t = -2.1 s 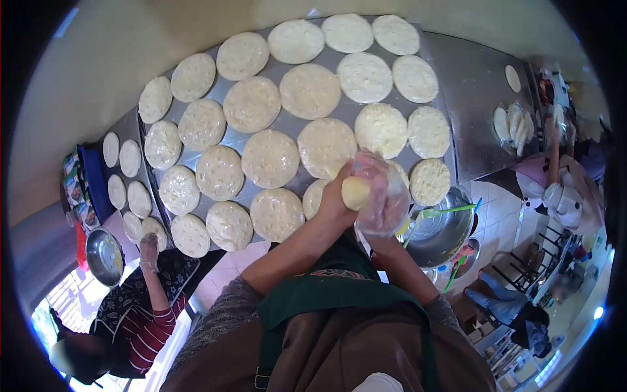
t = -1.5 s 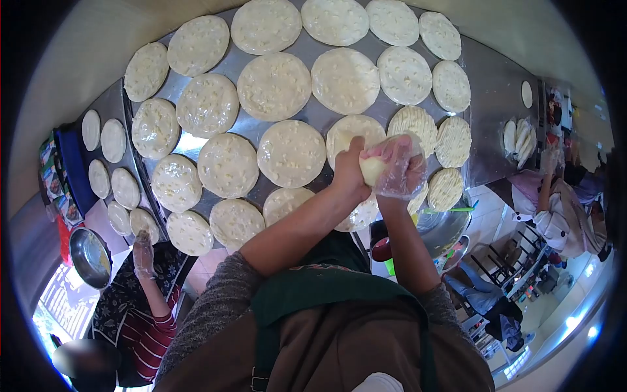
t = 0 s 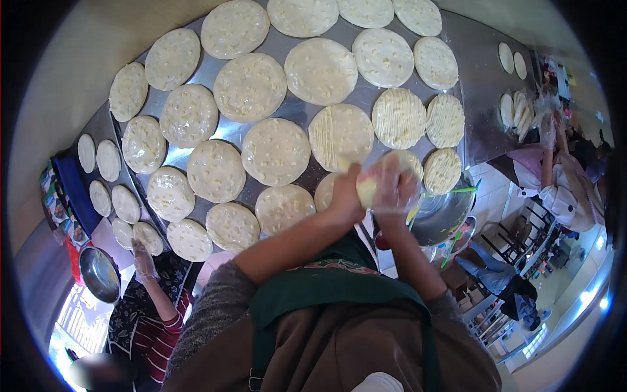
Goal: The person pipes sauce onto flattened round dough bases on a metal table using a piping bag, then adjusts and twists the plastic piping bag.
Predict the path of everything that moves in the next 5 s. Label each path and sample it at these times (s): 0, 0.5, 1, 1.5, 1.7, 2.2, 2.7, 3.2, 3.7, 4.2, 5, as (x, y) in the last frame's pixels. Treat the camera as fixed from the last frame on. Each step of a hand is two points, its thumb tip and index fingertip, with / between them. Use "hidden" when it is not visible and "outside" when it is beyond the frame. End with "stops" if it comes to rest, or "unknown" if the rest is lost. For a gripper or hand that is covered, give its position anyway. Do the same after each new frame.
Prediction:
clear plastic piping bag of pale yellow sauce: (367, 190) (375, 170) (383, 156) (390, 153) (385, 201) (391, 195) (399, 169) (405, 162) (402, 187) (373, 166) (367, 184)
left hand: (360, 159)/(370, 165) (365, 144)/(378, 153) (371, 133)/(383, 143) (378, 131)/(390, 140) (379, 168)/(386, 176) (383, 162)/(392, 171) (386, 146)/(396, 154) (392, 140)/(401, 147) (391, 159)/(400, 168) (355, 138)/(367, 146) (354, 153)/(365, 161)
right hand: (372, 162)/(385, 149) (383, 156)/(398, 135) (395, 143)/(406, 125) (402, 144)/(413, 126) (400, 175)/(406, 164) (404, 172)/(414, 158) (413, 152)/(418, 143) (427, 145)/(420, 149) (427, 163)/(416, 171) (392, 141)/(385, 150) (378, 167)/(385, 161)

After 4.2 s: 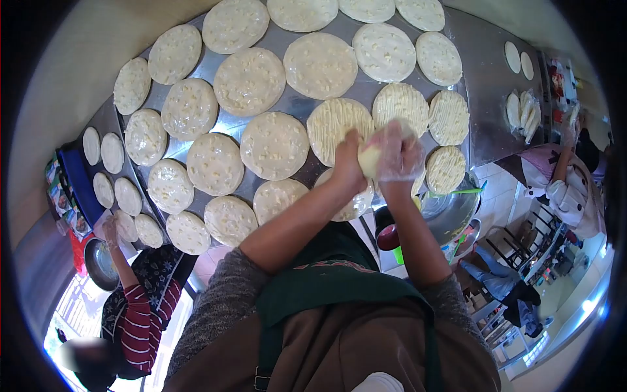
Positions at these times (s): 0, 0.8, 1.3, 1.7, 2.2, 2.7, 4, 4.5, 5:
clear plastic piping bag of pale yellow sauce: (370, 160) (363, 178) (358, 251) (347, 256) (340, 253) (347, 259) (363, 248) (370, 233) (374, 232)
left hand: (353, 132)/(366, 140) (352, 147)/(364, 155) (357, 215)/(370, 224) (342, 214)/(354, 220) (332, 220)/(345, 217) (338, 222)/(351, 218) (350, 216)/(363, 218) (357, 205)/(369, 210) (361, 205)/(372, 211)
right hand: (388, 132)/(382, 142) (373, 160)/(381, 153) (389, 241)/(370, 249) (371, 255)/(356, 264) (348, 245)/(344, 252) (355, 241)/(355, 243) (379, 236)/(370, 244) (380, 232)/(387, 220) (392, 230)/(380, 235)

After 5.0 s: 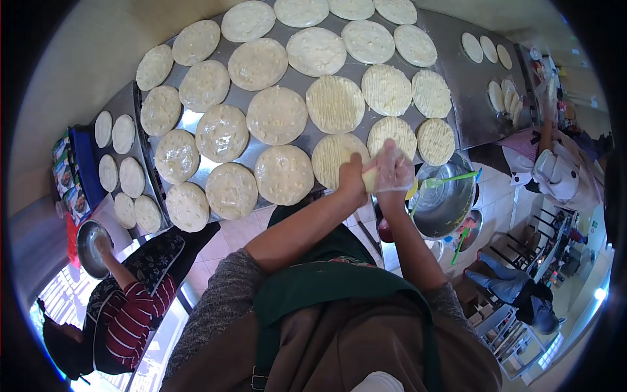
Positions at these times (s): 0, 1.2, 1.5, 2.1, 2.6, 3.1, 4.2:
clear plastic piping bag of pale yellow sauce: (371, 177) (383, 182) (380, 212) (387, 183) (387, 204) (392, 190) (241, 75)
left hand: (358, 160)/(368, 169) (371, 162)/(378, 173) (369, 182)/(377, 190) (375, 164)/(383, 172) (376, 177)/(383, 185) (384, 170)/(393, 177) (238, 59)/(248, 61)
right hand: (387, 156)/(377, 169) (399, 159)/(396, 167) (392, 190)/(400, 171) (399, 171)/(403, 159) (407, 174)/(399, 185) (410, 168)/(407, 169) (237, 38)/(243, 49)

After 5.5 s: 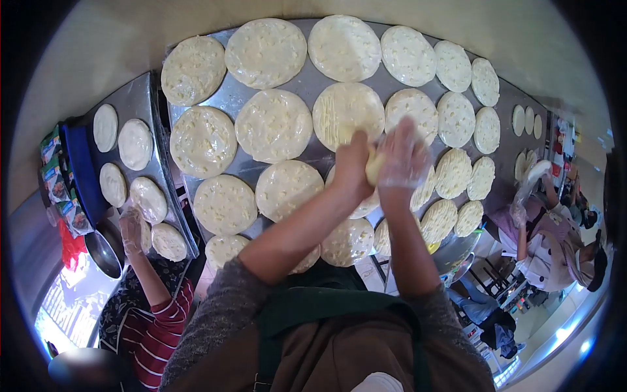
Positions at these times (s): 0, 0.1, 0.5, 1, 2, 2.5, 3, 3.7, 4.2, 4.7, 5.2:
clear plastic piping bag of pale yellow sauce: (373, 167) (380, 131) (386, 131) (395, 131) (397, 183) (402, 183) (414, 161) (417, 175) (400, 189) (369, 225) (363, 232)
left hand: (362, 129)/(380, 130) (367, 113)/(382, 119) (375, 111)/(386, 123) (388, 110)/(394, 124) (395, 148)/(399, 160) (397, 148)/(403, 161) (404, 132)/(411, 144) (407, 139)/(415, 150) (386, 144)/(397, 156) (376, 199)/(381, 209) (362, 201)/(368, 209)
right hand: (382, 140)/(405, 113) (385, 124)/(407, 97) (395, 118)/(410, 97) (410, 109)/(408, 112) (418, 150)/(418, 145) (418, 157)/(425, 148) (432, 132)/(428, 132) (442, 139)/(442, 149) (435, 158)/(423, 167) (388, 214)/(383, 216) (387, 208)/(373, 230)

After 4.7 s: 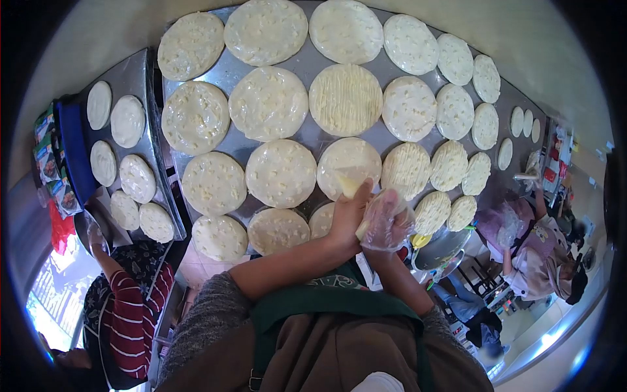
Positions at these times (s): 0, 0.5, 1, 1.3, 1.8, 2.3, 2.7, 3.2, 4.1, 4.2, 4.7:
clear plastic piping bag of pale yellow sauce: (362, 208) (356, 215) (349, 234) (355, 226) (355, 244) (363, 234) (365, 243) (373, 238) (375, 248) (387, 213) (394, 208)
left hand: (371, 181)/(376, 192) (356, 184)/(362, 193) (349, 198)/(359, 206) (354, 195)/(366, 202) (361, 209)/(368, 214) (370, 201)/(373, 204) (372, 212)/(373, 213) (376, 205)/(376, 212) (379, 212)/(383, 220) (387, 185)/(394, 196) (393, 181)/(401, 190)
right hand: (383, 196)/(377, 199) (383, 189)/(367, 212) (352, 212)/(368, 190) (362, 202)/(366, 197) (362, 219)/(378, 199) (368, 213)/(386, 194) (374, 217)/(391, 197) (383, 214)/(397, 199) (384, 224)/(402, 205) (396, 201)/(414, 179) (407, 189)/(409, 183)

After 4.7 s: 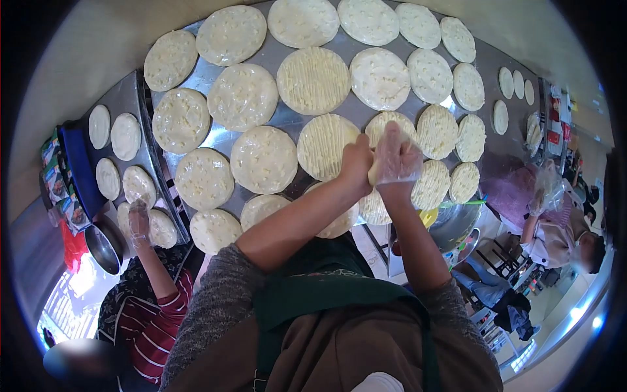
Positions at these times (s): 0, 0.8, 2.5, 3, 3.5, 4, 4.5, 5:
clear plastic piping bag of pale yellow sauce: (373, 171) (379, 178) (386, 237) (338, 267) (328, 271) (330, 247) (335, 255) (341, 268)
left hand: (368, 144)/(381, 154) (374, 151)/(387, 159) (366, 231)/(378, 225) (337, 235)/(351, 235) (324, 237)/(332, 233) (324, 222)/(337, 220) (328, 225)/(342, 226) (336, 237)/(348, 236)
right hand: (379, 145)/(381, 140) (384, 163)/(396, 139) (372, 245)/(359, 242) (360, 275)/(345, 284) (334, 262)/(325, 269) (335, 248)/(327, 256) (339, 249)/(332, 257) (352, 252)/(342, 262)

